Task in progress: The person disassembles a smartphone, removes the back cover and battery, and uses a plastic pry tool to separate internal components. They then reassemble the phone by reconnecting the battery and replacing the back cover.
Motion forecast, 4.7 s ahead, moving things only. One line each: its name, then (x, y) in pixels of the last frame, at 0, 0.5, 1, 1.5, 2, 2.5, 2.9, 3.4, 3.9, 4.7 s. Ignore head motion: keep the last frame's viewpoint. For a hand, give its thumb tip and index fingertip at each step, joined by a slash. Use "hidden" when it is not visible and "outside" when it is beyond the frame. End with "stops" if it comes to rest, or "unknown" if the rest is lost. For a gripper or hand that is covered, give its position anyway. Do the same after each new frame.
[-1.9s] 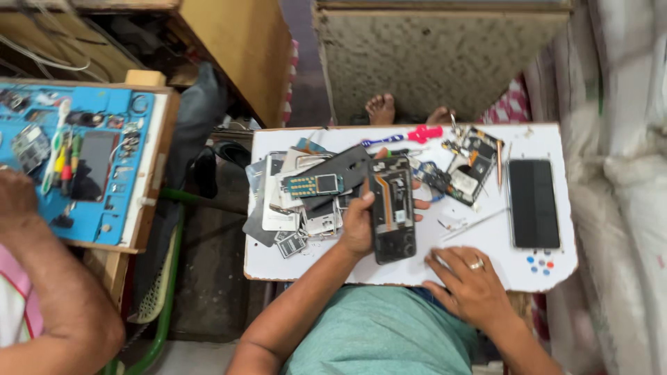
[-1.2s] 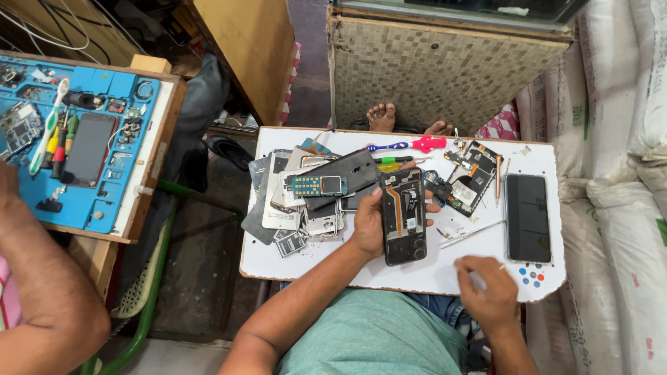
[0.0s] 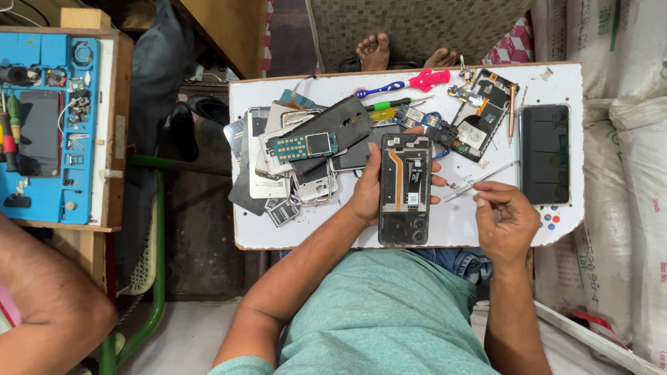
opened black smartphone with orange ribbon cable: (404, 190) (420, 192) (404, 184) (403, 184) (413, 198) (421, 194) (446, 196) (443, 198) (472, 235) (437, 195)
small thin pry blade: (467, 200) (459, 191) (452, 181) (444, 170) (436, 159) hidden hidden hidden hidden hidden
left hand: (368, 141)/(421, 127) (383, 164)/(416, 143) (382, 155)/(420, 154) (392, 158)/(417, 164) (376, 155)/(417, 160) (387, 170)/(412, 151) (422, 186)/(438, 163) (426, 190)/(439, 172) (473, 237)/(495, 205) (366, 159)/(423, 158)
right hand: (481, 197)/(483, 191) (475, 180)/(485, 174) (407, 173)/(412, 169) (401, 180)/(407, 180) (449, 165)/(456, 165) (471, 194)/(478, 193) (499, 183)/(506, 183) (492, 184)/(497, 184) (502, 198)/(500, 188) (501, 187)/(502, 184)

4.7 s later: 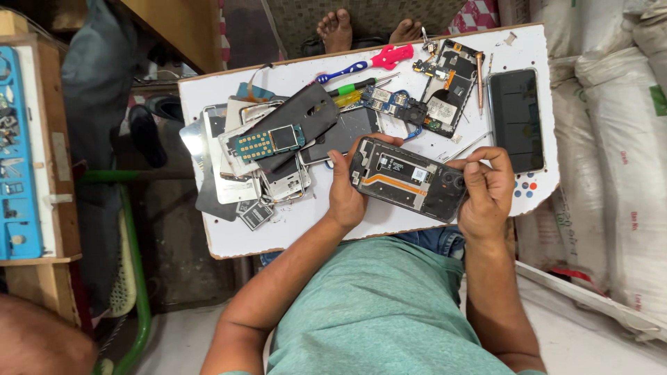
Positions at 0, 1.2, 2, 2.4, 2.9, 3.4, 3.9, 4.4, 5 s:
opened black smartphone with orange ribbon cable: (409, 179) (409, 183) (407, 175) (407, 174) (421, 173) (432, 182) (390, 155) (401, 163) (410, 162)
small thin pry blade: hidden hidden (423, 164) (428, 159) (482, 142) (472, 149) (463, 156) (453, 163) (415, 182)
left hand: (329, 151)/(390, 142) (385, 157)/(428, 174) (381, 156)/(419, 172) (381, 156)/(422, 166) (417, 219)/(415, 151) (414, 218)/(418, 157) (361, 156)/(397, 144) (397, 201)/(406, 168) (390, 188)/(399, 162)
right hand: (473, 163)/(474, 159) (467, 144)/(470, 145) (428, 163)/(431, 158) (438, 164)/(447, 160) (489, 148)/(492, 148) (486, 148)/(489, 146) (447, 177)/(451, 171) (456, 171)/(460, 163) (422, 187)/(424, 182)

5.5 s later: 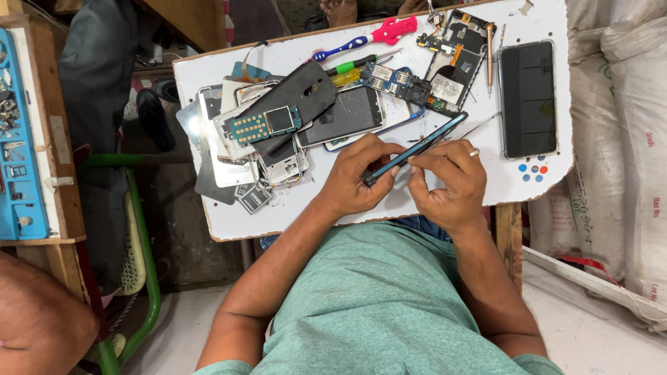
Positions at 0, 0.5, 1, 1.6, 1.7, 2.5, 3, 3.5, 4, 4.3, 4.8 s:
opened black smartphone with orange ribbon cable: (415, 148) (413, 147) (412, 146) (409, 141) (409, 142) (407, 140) (411, 136) (408, 135) stops
left hand: (393, 173)/(401, 149) (391, 172)/(400, 147) (391, 171)/(398, 146) (389, 164)/(397, 142) (388, 165)/(397, 142) (389, 165)/(395, 142) (386, 156)/(391, 138) (389, 156)/(391, 138) (390, 160)/(392, 140) stops
right hand: (415, 166)/(414, 162) (414, 168)/(413, 164) (409, 164)/(410, 162) (411, 161)/(413, 162) (410, 159)/(413, 160) (405, 160)/(406, 160) (405, 157)/(408, 155) (403, 158)/(405, 159) stops

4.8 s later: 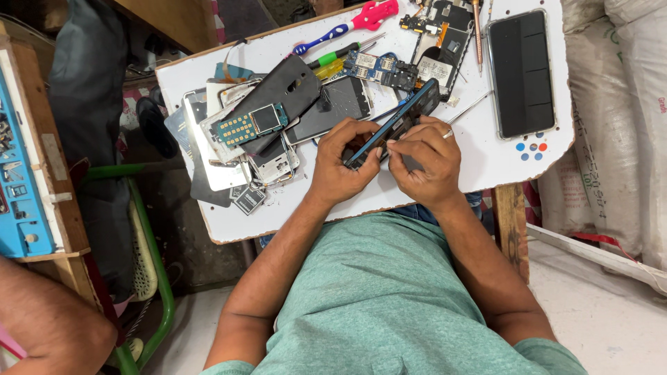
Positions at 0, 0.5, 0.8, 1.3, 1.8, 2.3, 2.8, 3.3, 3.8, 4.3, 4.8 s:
opened black smartphone with orange ribbon cable: (393, 124) (393, 125) (393, 126) (393, 126) (390, 125) (390, 123) (391, 128) (401, 130) (409, 139) (409, 138) (412, 123)
small thin pry blade: (385, 151) (387, 151) (385, 153) (385, 152) (386, 151) (390, 150) (410, 134) hidden hidden hidden hidden
left hand: (379, 153)/(379, 131) (379, 155)/(378, 131) (380, 156)/(379, 132) (380, 158)/(379, 132) (379, 158)/(377, 130) (377, 156)/(375, 127) (347, 125)/(366, 122) (343, 126)/(367, 123) (334, 130)/(379, 129) (366, 156)/(369, 140) (371, 151)/(373, 136)
right hand: (389, 148)/(393, 149) (393, 151)/(396, 151) (392, 151)/(395, 151) (392, 150)/(393, 151) (393, 150)/(395, 150) (395, 150)/(399, 149) (420, 134)/(418, 133) (479, 117)/(477, 112) (472, 111)/(457, 128) (465, 104)/(453, 122) (472, 85)/(451, 85)

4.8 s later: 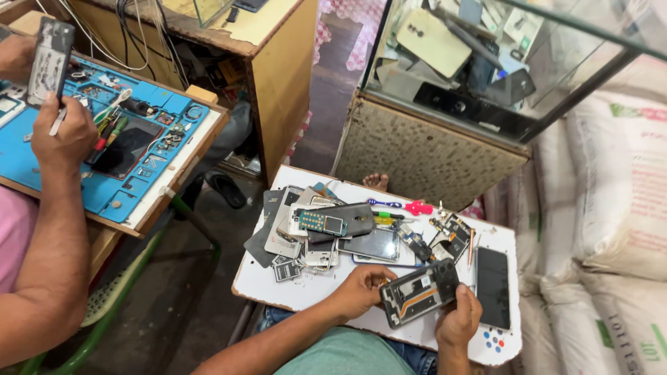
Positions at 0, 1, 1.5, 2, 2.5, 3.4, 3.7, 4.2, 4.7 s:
opened black smartphone with orange ribbon cable: (420, 293) (427, 303) (424, 304) (418, 305) (404, 307) stops
small circuit board with orange flex cable: (380, 281) (365, 252) (368, 251) (370, 258) (379, 272) (406, 298) stops
left hand: (394, 293)/(400, 284) (361, 270)/(365, 247) (360, 275)/(365, 245) (364, 274)/(361, 248) (369, 279)/(374, 265) (406, 296)/(406, 275) (405, 292)/(403, 273) (400, 301)/(405, 285) (398, 307)/(401, 290)
right hand: (465, 287)/(451, 281) (473, 303)/(459, 292) (471, 303)/(456, 296) (461, 301)/(450, 308) (449, 302)/(457, 302) (405, 310)/(405, 310) (411, 307)/(410, 303) (420, 305)/(426, 299) (413, 306)/(414, 305)

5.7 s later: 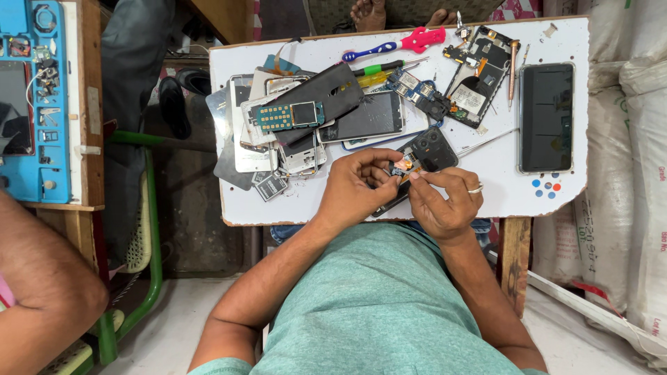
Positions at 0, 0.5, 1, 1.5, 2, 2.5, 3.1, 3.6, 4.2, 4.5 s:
left hand: (399, 182)/(401, 158) (398, 182)/(401, 162) (397, 183)/(400, 161) (397, 182)/(399, 160) (396, 182)/(399, 160) (396, 183)/(400, 161) (397, 185)/(400, 164) (399, 179)/(402, 149) (398, 179)/(394, 144) (395, 180)/(397, 150)
right hand: (411, 175)/(410, 176) (410, 174)/(409, 176) (410, 173)/(408, 176) (415, 173)/(416, 178) (414, 174)/(412, 176) (411, 176)/(410, 177) (418, 176)/(423, 177) (432, 165)/(438, 159) (433, 163)/(437, 158) (429, 162)/(435, 153)

